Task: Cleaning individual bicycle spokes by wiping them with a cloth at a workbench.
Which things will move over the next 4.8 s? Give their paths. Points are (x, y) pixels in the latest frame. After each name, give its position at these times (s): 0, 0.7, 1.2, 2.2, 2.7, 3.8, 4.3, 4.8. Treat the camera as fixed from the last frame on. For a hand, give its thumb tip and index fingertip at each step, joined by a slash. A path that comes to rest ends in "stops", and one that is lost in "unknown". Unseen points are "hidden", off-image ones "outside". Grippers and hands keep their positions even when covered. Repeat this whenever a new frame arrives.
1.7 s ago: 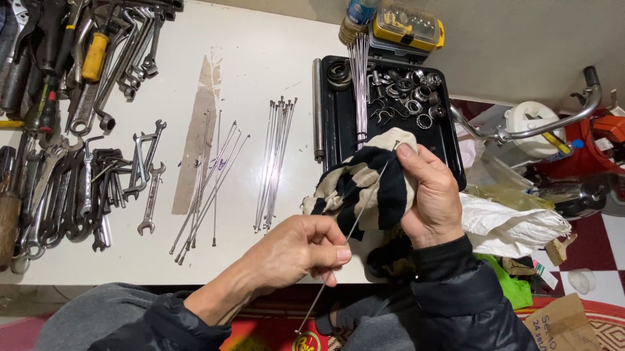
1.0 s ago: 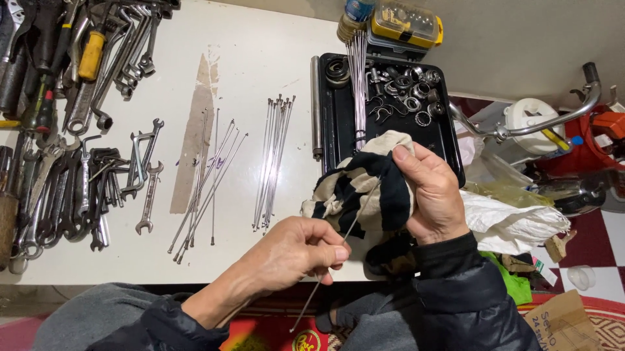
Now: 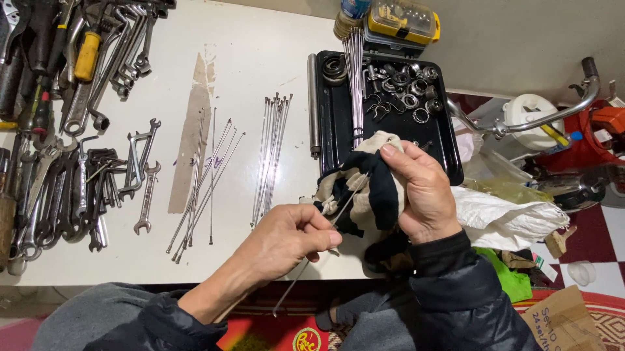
black and cream striped cloth: (365, 183) (348, 186) (352, 186) (372, 181) (340, 202) (364, 183) (339, 201) (370, 179)
thin steel bicycle spoke: (331, 228) (342, 221) (331, 220) (358, 202) (355, 158) (366, 185) (352, 154) (362, 194)
left hand: (339, 239)/(334, 233) (342, 231)/(346, 238) (339, 240)/(324, 234) (318, 251)/(322, 255) (326, 223)/(320, 214) (333, 237)/(338, 238) (328, 221)/(321, 214) (335, 237)/(343, 234)
right hand: (384, 148)/(379, 145) (384, 159)/(375, 156) (378, 155)/(376, 157) (414, 138)/(413, 143) (338, 183)/(340, 190) (398, 142)/(396, 149) (331, 184)/(337, 191) (407, 141)/(407, 145)

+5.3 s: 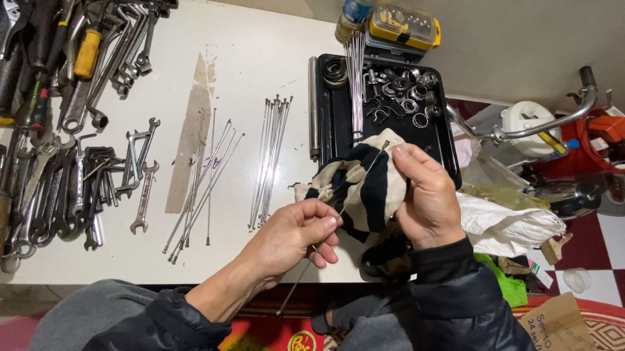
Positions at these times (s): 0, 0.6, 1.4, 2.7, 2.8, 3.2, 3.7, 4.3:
black and cream striped cloth: (358, 183) (358, 184) (348, 186) (354, 189) (351, 189) (341, 192) (341, 200) (334, 211)
thin steel bicycle spoke: (332, 228) (339, 231) (338, 237) (329, 231) (327, 230) (330, 227) (327, 216) (323, 208)
left hand: (336, 221)/(338, 228) (346, 231)/(344, 238) (345, 234)/(351, 239) (345, 239)/(324, 240) (347, 242)/(321, 241) (342, 227)/(342, 227) (332, 234)/(321, 226) (329, 221)/(322, 218)
right hand: (395, 151)/(389, 154) (389, 155)/(380, 143) (384, 158)/(368, 142) (384, 163)/(367, 144) (379, 162)/(362, 144) (367, 171)/(361, 167) (352, 166)/(353, 170) (328, 188)/(330, 192)

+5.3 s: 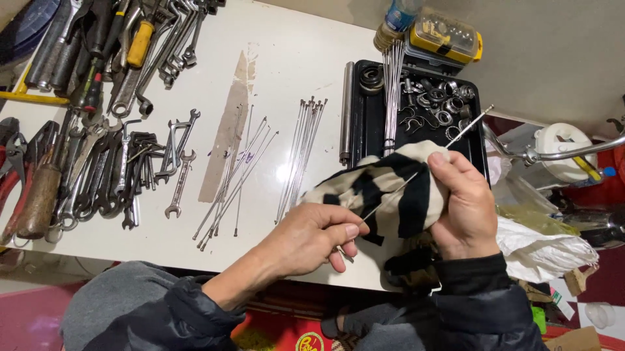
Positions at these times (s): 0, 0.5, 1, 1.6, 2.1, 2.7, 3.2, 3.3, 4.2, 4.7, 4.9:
black and cream striped cloth: (387, 191) (373, 214) (355, 257) (372, 191) (392, 192) (397, 193) (382, 190) (394, 192) (367, 206) (383, 199) (384, 207)
thin steel bicycle spoke: (408, 180) (403, 135) (346, 206) (387, 183) (362, 205) (374, 230) (371, 231) (371, 231) (359, 205) (370, 200) (327, 170)
left hand: (353, 229)/(365, 230) (343, 187)/(347, 169) (333, 189)/(332, 180) (355, 205)/(362, 206) (357, 222)/(354, 221) (367, 243)/(375, 243) (365, 246)/(367, 247) (366, 249)/(367, 248) (357, 224)/(356, 218) (348, 226)/(349, 221) (319, 179)/(317, 179)
right hand: (432, 157)/(433, 162) (378, 188)/(379, 195) (366, 228)/(375, 234) (397, 184)/(385, 177) (441, 162)/(426, 138) (443, 160)/(432, 144) (435, 158)/(429, 150) (440, 159)/(436, 153) (386, 181)/(384, 176) (419, 163)/(418, 157) (424, 169)/(424, 164)

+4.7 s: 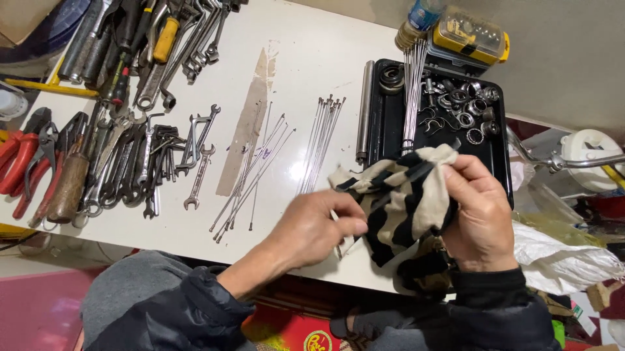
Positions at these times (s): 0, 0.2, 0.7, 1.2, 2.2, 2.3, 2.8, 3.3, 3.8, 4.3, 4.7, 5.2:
black and cream striped cloth: (400, 200) (401, 208) (438, 212) (432, 208) (419, 214) (418, 215) (416, 217) (398, 216) (404, 212) (417, 195) (411, 190) (384, 196)
thin steel bicycle spoke: (389, 200) (342, 165) (321, 171) (317, 174) (326, 161) stops
thin steel bicycle spoke: (261, 167) (261, 167) (261, 167) (261, 167) (261, 167) (267, 170) (272, 168) (435, 195) (468, 199) (449, 212) (440, 210) (417, 179)
left hand: (363, 225)/(365, 221) (337, 177)/(334, 176) (312, 160)/(319, 171) (312, 140)/(315, 153) (272, 187)/(240, 184) (270, 186)/(242, 187) (252, 179)/(249, 184) (372, 214)/(378, 208) (390, 213)/(397, 215) (396, 227)/(396, 221) (395, 231)/(396, 229) (382, 205)/(390, 206)
right hand: (440, 165)/(439, 158) (444, 171)/(445, 166) (499, 170)/(500, 164) (487, 169)/(492, 166) (466, 170)/(466, 167) (464, 172)/(464, 167) (465, 171)/(467, 169) (427, 176)/(423, 174) (427, 171)/(421, 174) (470, 162)/(467, 164) (462, 154)/(460, 156) (400, 174)/(404, 175)

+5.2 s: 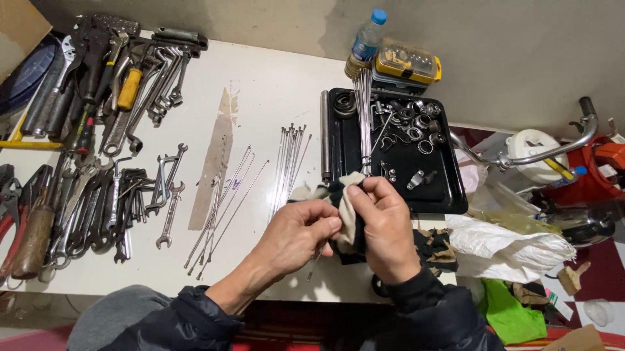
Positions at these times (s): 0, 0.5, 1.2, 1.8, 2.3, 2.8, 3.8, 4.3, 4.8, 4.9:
black and cream striped cloth: (344, 213) (360, 201) (363, 197) (369, 199) (359, 207) (370, 187) (367, 192) (367, 189) (342, 208) (346, 205)
thin steel bicycle spoke: (350, 195) (352, 215) (349, 231) (356, 236) (347, 219) (360, 214) (362, 213) (362, 224) (344, 190) (347, 207)
left hand: (340, 221)/(347, 221) (344, 245)/(330, 245) (345, 250)/(346, 255) (347, 256)/(349, 256) (331, 238)/(340, 233) (342, 236)/(356, 242) (341, 236)/(350, 235) (350, 244)/(354, 247) (342, 223)/(339, 222) (339, 225)/(346, 229)
right hand: (354, 191)/(358, 191) (390, 166)/(390, 168) (394, 164)/(396, 164) (410, 164)/(411, 164) (384, 183)/(384, 180) (398, 159)/(401, 160) (401, 159)/(398, 167) (403, 155)/(401, 161) (339, 195)/(344, 198) (356, 185)/(359, 187)

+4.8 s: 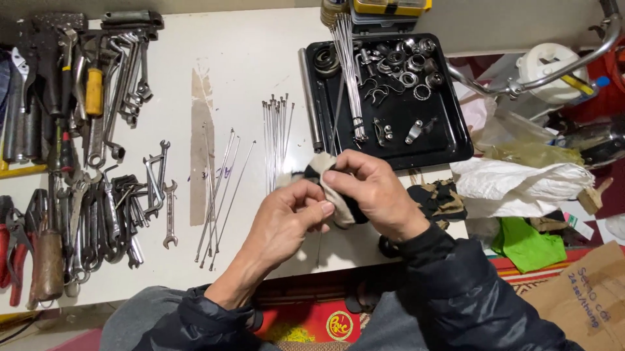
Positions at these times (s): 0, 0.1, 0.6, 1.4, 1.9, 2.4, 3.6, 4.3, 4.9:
black and cream striped cloth: (330, 189) (334, 184) (341, 174) (342, 177) (356, 167) (356, 165) (363, 163) (367, 161) (346, 174)
thin steel bicycle spoke: (330, 170) (335, 186) (345, 192) (341, 194) (355, 219) (351, 214) (355, 209) (363, 204) (348, 183)
left hand: (333, 204)/(331, 202) (330, 207)/(339, 208) (343, 227)/(334, 219) (346, 224)/(335, 226) (351, 235)/(363, 241) (350, 234)/(344, 242) (353, 232)/(347, 237) (350, 234)/(359, 230) (341, 214)/(333, 218)
right hand: (325, 176)/(331, 178) (341, 162)/(345, 164) (360, 145)/(364, 152) (354, 149)/(358, 156) (390, 129)/(395, 128) (396, 126)/(402, 126) (405, 128)/(412, 125) (415, 122)/(418, 117) (375, 145)/(372, 149)

